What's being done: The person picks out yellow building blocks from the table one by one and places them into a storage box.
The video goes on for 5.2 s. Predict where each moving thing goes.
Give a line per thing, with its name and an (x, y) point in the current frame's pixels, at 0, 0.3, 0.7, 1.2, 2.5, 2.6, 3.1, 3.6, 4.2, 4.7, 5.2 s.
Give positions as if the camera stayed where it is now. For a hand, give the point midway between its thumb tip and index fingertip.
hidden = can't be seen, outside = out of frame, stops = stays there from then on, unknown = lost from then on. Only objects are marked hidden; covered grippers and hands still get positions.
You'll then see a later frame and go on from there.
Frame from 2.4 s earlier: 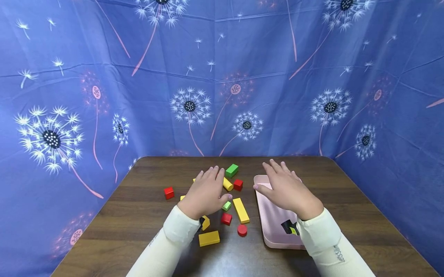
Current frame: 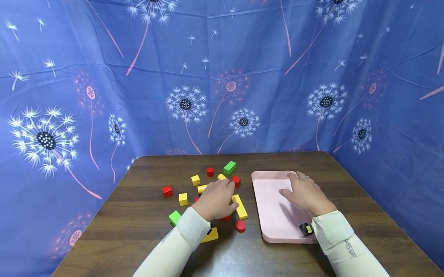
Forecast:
long yellow rectangular block: (241, 208) (241, 208) (241, 208) (241, 208) (242, 210) (242, 210) (242, 209) (242, 209) (243, 205) (247, 203) (252, 202)
left hand: (238, 199) (240, 202) (242, 204) (244, 205) (246, 211) (247, 212) (247, 215) (245, 214) (246, 210) (252, 205) (256, 206)
right hand: (290, 184) (292, 185) (294, 188) (294, 190) stops

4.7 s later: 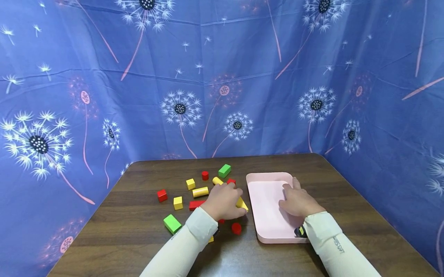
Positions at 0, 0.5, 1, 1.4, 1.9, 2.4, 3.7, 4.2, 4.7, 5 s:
long yellow rectangular block: (241, 204) (247, 203) (249, 203) (256, 203) (259, 207) (262, 211) (262, 219) stops
left hand: (247, 206) (250, 207) (254, 205) (261, 204) (265, 207) (267, 213) (268, 224) stops
right hand: (288, 196) (288, 194) (300, 194) stops

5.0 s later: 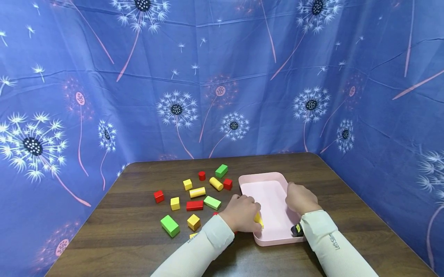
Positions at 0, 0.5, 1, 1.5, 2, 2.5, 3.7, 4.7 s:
left hand: (263, 225) (264, 215) (245, 206) (233, 206) (228, 216) (221, 227) (217, 234) (211, 241)

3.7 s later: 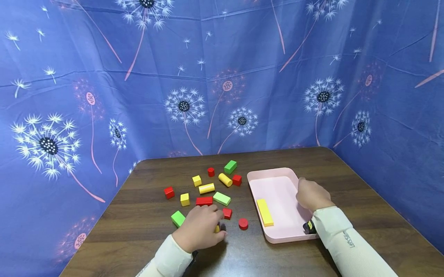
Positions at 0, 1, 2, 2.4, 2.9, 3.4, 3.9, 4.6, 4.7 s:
shorter yellow rectangular block: (217, 229) (217, 229) (219, 234) (223, 230) (227, 226) hidden hidden (247, 211) (248, 210)
left hand: (226, 230) (221, 236) (221, 234) (222, 232) (227, 227) (232, 221) (236, 220) (243, 213) (244, 212)

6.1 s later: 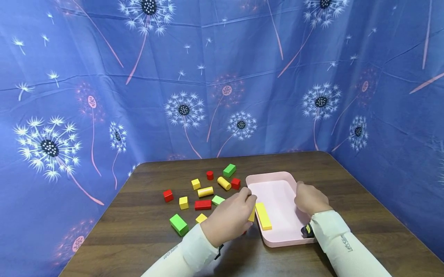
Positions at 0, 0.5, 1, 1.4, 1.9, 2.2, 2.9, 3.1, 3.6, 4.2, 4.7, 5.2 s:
shorter yellow rectangular block: (252, 215) (257, 212) (258, 207) (260, 202) (261, 199) (263, 197) (268, 199) (269, 201) (269, 203) (270, 207) (269, 210) (269, 212)
left hand: (257, 215) (262, 210) (264, 207) (266, 204) (269, 200) (270, 198) (275, 200) (276, 202) (276, 204) (276, 207) (276, 211) (275, 214)

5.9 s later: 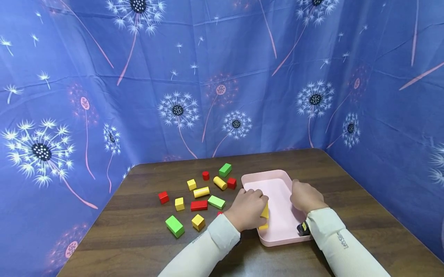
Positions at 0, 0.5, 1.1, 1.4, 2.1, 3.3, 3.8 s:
left hand: (271, 214) (271, 217) (271, 219) (271, 220) (272, 221) (270, 213) (263, 203)

